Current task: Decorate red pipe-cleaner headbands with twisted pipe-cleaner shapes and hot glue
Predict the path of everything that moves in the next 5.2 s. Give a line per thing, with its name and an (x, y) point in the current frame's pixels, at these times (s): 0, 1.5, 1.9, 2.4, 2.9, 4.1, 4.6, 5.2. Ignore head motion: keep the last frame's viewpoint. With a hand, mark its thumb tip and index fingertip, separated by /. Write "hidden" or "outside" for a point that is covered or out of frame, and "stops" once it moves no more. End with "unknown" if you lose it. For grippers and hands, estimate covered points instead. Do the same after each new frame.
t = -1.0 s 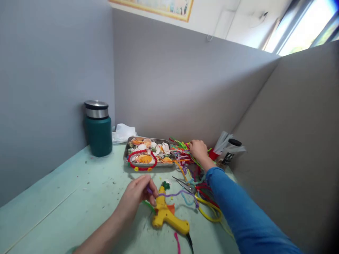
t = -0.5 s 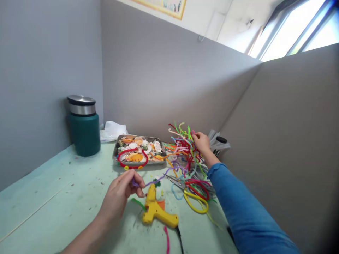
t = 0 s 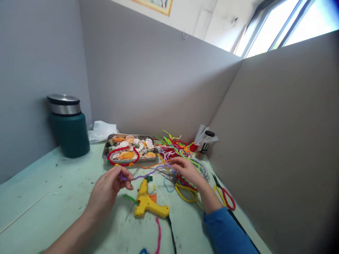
long purple pipe cleaner: (148, 174) (151, 171) (163, 174) (150, 165) (149, 155) (153, 161) (157, 165) (152, 165)
red and yellow scissors: (184, 188) (184, 188) (184, 188) (181, 184) (184, 180) (181, 186) stops
left hand: (123, 166)/(129, 175) (131, 174)/(132, 173) (142, 187)/(145, 185) (138, 182)/(138, 182) (138, 173)/(135, 176) (138, 174)/(136, 177) (140, 180)/(139, 182) (137, 178)/(137, 180)
right hand: (173, 165)/(170, 162) (162, 168)/(157, 170) (151, 176)/(144, 179) (181, 180)/(178, 178) (184, 183)/(184, 175) (179, 188)/(178, 179) (187, 149)/(188, 146) (210, 121)/(205, 122)

